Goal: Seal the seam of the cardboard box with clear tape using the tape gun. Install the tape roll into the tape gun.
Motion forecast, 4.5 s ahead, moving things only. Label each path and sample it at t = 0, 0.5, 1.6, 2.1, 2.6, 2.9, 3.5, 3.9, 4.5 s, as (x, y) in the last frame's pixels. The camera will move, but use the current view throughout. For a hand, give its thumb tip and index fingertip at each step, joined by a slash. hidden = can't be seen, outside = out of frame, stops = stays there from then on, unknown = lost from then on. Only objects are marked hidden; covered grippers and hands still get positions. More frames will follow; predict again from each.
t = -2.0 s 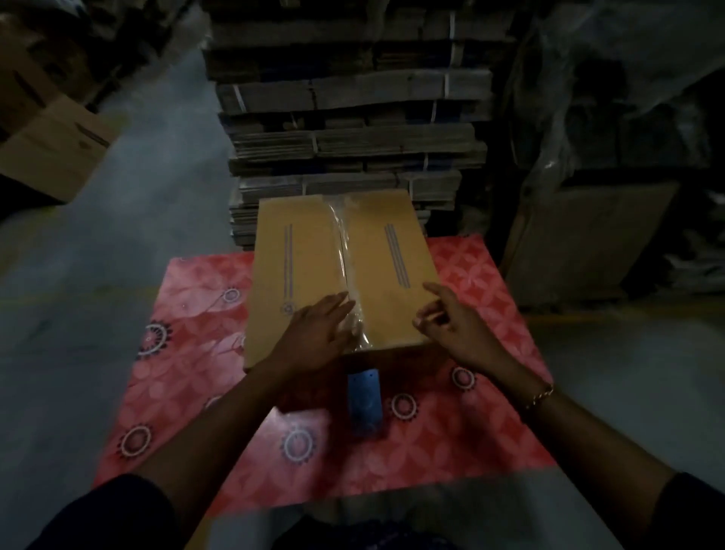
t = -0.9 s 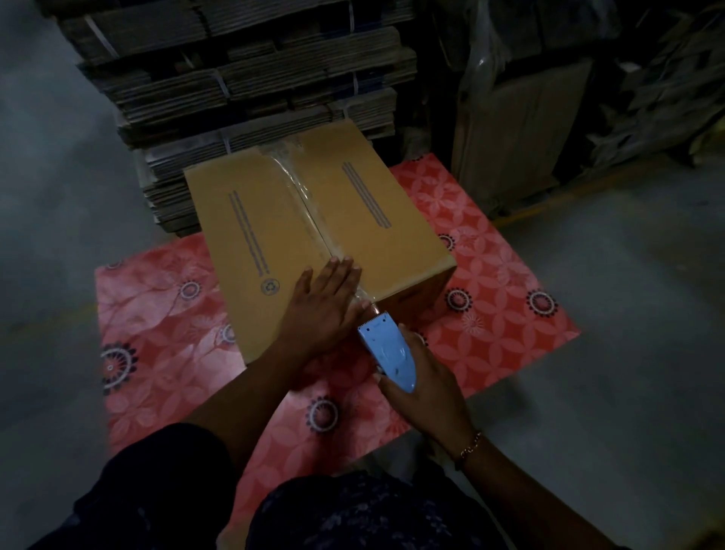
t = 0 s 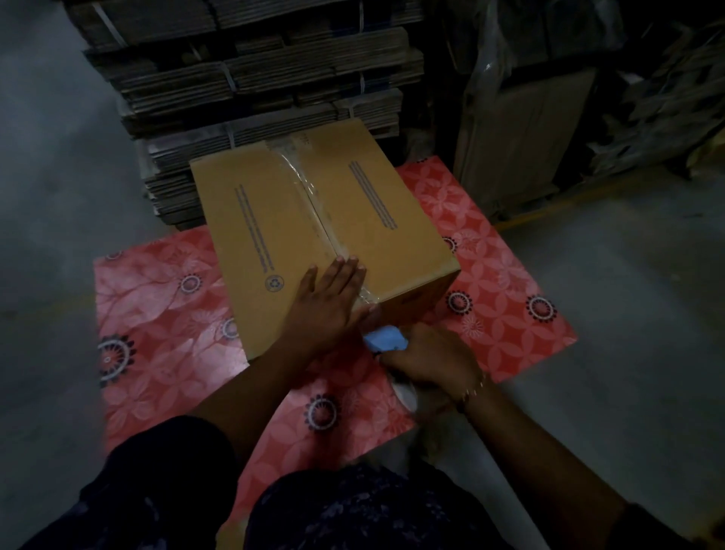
blue tape gun with clear tape roll: (392, 352) (386, 378) (448, 363) (461, 362) (460, 356) (451, 354) (455, 349) (454, 346) (485, 350)
left hand: (371, 302)/(358, 268) (367, 318)/(357, 269) (368, 319)/(351, 278) (371, 315)/(355, 276) (363, 320)/(345, 274) (361, 328)/(347, 272) (362, 316)/(349, 278) (372, 316)/(352, 273) (481, 370)/(473, 274)
right hand: (379, 361)/(390, 350) (418, 416)/(386, 368) (449, 375)/(457, 341) (462, 375)/(471, 337) (459, 371)/(469, 331) (452, 369)/(462, 328) (460, 365)/(464, 323) (456, 363)/(461, 320) (489, 360)/(467, 322)

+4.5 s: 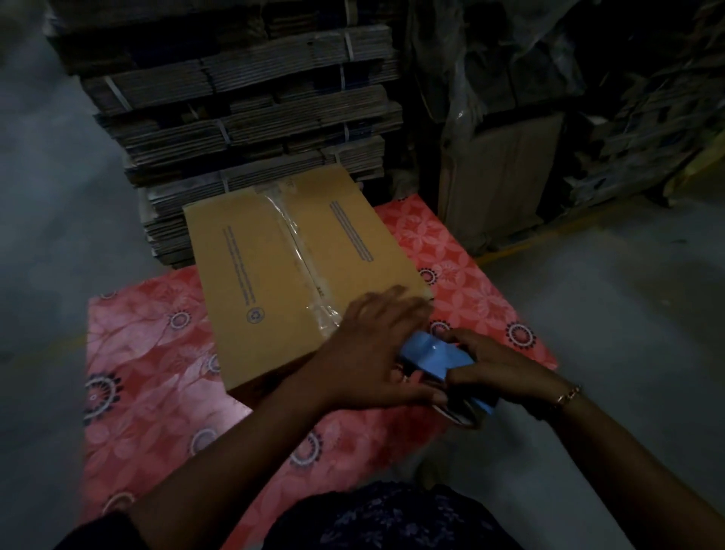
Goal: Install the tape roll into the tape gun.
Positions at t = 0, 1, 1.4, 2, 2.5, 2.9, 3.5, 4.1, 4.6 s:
blue tape gun with clear tape roll: (445, 372) (417, 264) (413, 253) (341, 246) (378, 240) (378, 243) (387, 266) (387, 276) (386, 277)
left hand: (438, 390)/(430, 300) (411, 267)/(427, 264) (399, 263)/(421, 254) (335, 253)/(362, 249) (360, 252)/(392, 245) (361, 254)/(386, 250) (372, 272)/(397, 274) (362, 291)/(364, 286) (387, 345)/(388, 306)
right hand: (449, 382)/(431, 346) (469, 330)/(458, 291) (456, 290)/(447, 280) (448, 332)/(434, 331) (412, 273)/(399, 243) (418, 271)/(406, 263) (424, 315)/(419, 315) (425, 325)/(418, 320) (424, 332)/(413, 326)

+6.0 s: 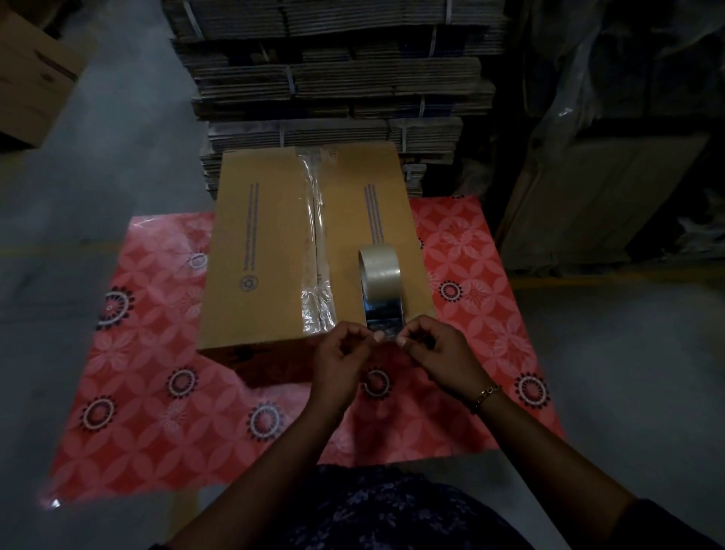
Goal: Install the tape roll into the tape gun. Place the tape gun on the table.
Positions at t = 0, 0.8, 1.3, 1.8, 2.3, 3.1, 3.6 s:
blue tape gun with clear tape roll: (382, 290) (381, 292) (382, 291) (381, 290) (379, 290) (497, 292) (461, 284)
left hand: (382, 334)/(374, 341) (375, 336)/(369, 346) (381, 334)/(369, 343) (379, 333)/(381, 344) (370, 340)/(377, 354) (396, 304)/(371, 265) (393, 308)/(367, 272)
right hand: (399, 339)/(401, 342) (407, 325)/(413, 338) (384, 326)/(382, 343) (390, 332)/(381, 347) (355, 291)/(396, 252) (509, 285)/(511, 288) (472, 285)/(470, 277)

